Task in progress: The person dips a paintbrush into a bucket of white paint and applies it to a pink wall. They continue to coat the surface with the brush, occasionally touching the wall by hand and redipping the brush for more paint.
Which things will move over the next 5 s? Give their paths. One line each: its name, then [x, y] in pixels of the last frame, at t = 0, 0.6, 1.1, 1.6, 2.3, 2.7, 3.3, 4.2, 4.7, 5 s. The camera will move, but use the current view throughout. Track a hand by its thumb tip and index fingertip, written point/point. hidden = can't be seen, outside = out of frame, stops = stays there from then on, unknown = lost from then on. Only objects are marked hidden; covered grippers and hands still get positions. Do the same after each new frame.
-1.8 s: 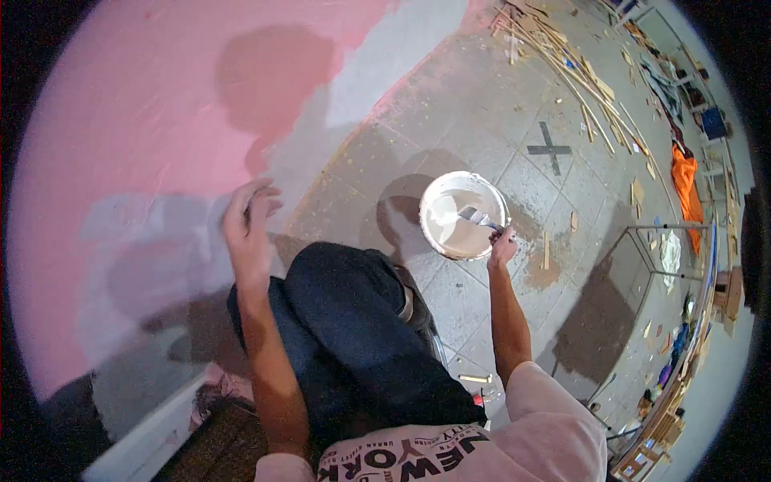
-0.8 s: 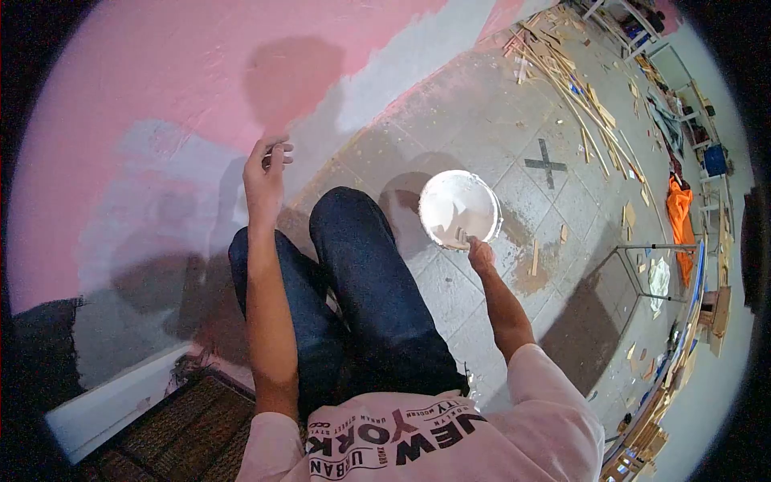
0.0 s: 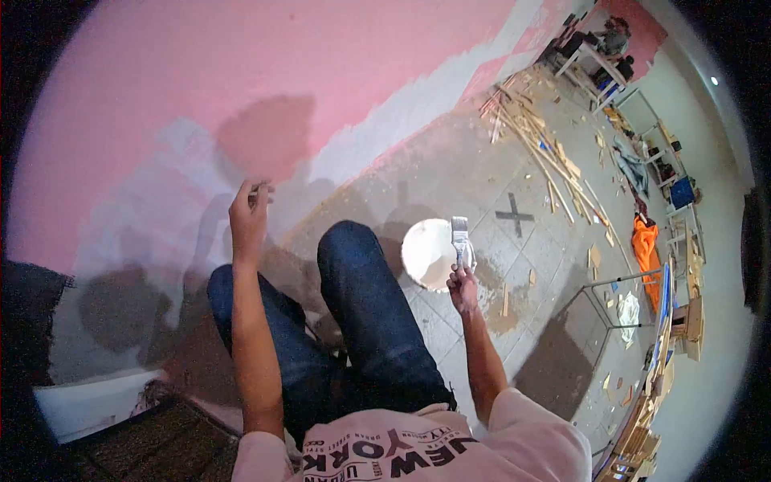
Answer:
paintbrush: [460, 243] [348, 74] [250, 146] [211, 129] [242, 167] [242, 167] [254, 183] [277, 201] [232, 136] [241, 171]
left hand: [264, 187]/[268, 182] [187, 229]/[193, 224] [168, 227]/[175, 221] [187, 206]/[190, 199] [176, 209]/[181, 204] [183, 206]/[185, 200] [181, 203]/[184, 198] stops
right hand: [458, 269]/[458, 260] [371, 131]/[375, 106] [272, 173]/[268, 151] [234, 155]/[226, 136] [257, 184]/[248, 168] [260, 190]/[247, 173] [270, 204]/[259, 191] [288, 215]/[278, 201] [248, 163]/[238, 143] [259, 193]/[248, 178]

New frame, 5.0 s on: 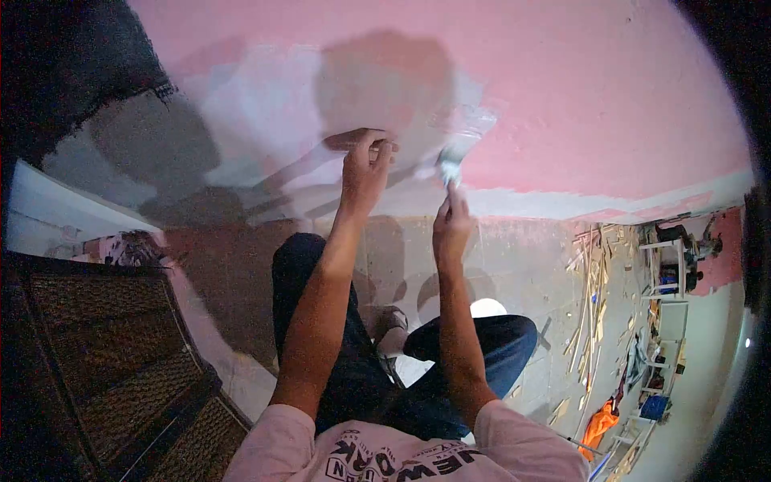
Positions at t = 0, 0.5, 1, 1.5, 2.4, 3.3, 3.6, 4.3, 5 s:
paintbrush: [451, 170] [528, 125] [442, 183] [435, 183] [419, 220] [422, 200] [439, 205] [507, 126] [475, 143]
left hand: [389, 141]/[392, 138] [386, 142]/[389, 137] [375, 138]/[380, 135] [376, 137]/[380, 134] [365, 137]/[370, 134] [385, 142]/[389, 139] [392, 140]/[396, 138] [390, 144]/[395, 141] [383, 148]/[386, 145]
right hand: [449, 204]/[452, 182] [520, 170]/[528, 149] [447, 200]/[448, 189] [437, 207]/[439, 190] [422, 230]/[421, 221] [422, 216]/[422, 204] [445, 214]/[447, 210] [511, 160]/[512, 139] [484, 165]/[482, 153]

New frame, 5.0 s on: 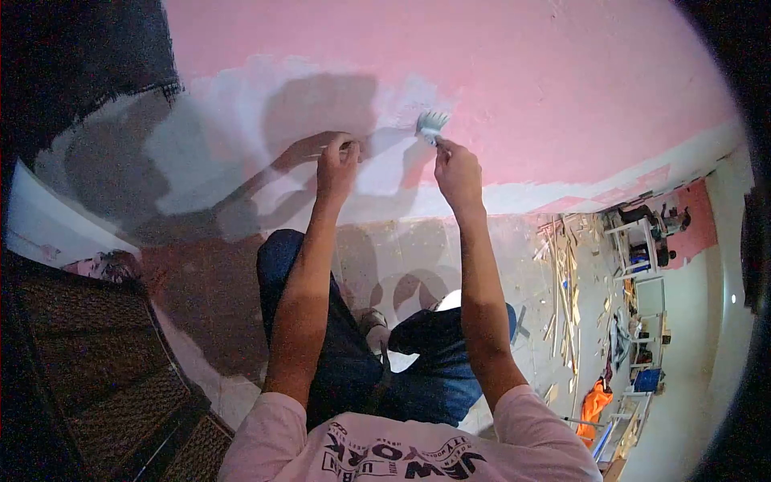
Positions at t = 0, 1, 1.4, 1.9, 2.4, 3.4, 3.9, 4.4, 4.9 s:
paintbrush: [432, 133] [408, 197] [471, 119] [403, 179] [396, 186] [410, 203] [449, 200] [548, 222] [533, 232]
left hand: [356, 143]/[358, 141] [355, 144]/[358, 144] [347, 143]/[350, 140] [354, 145]/[357, 142] [365, 143]/[368, 140] [388, 152]/[392, 152] [402, 148]/[404, 147] [413, 175]/[415, 175] [469, 209]/[470, 208]
right hand: [441, 149]/[439, 140] [418, 195]/[415, 188] [465, 151]/[470, 133] [410, 197]/[408, 187] [393, 207]/[394, 192] [410, 226]/[410, 212] [446, 219]/[451, 204] [546, 234]/[551, 221] [529, 235]/[533, 222]

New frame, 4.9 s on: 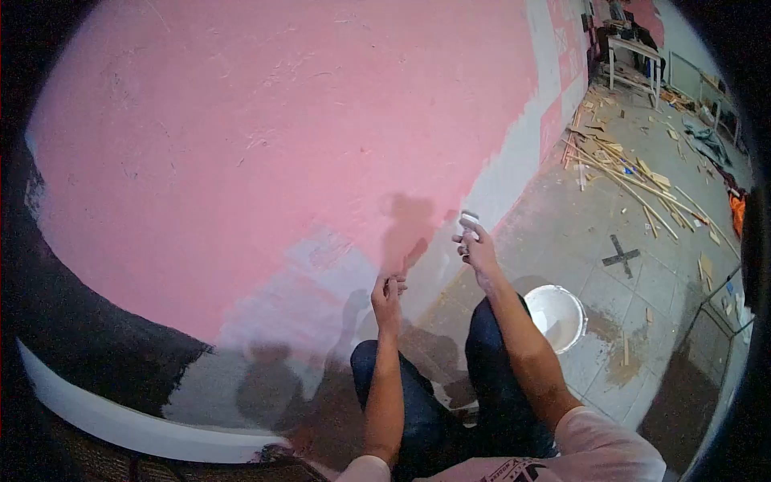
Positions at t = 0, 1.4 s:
paintbrush: [470, 228] [429, 241]
left hand: [393, 278]/[399, 274] [249, 190]/[241, 163]
right hand: [465, 236]/[464, 221] [435, 245]/[431, 235]

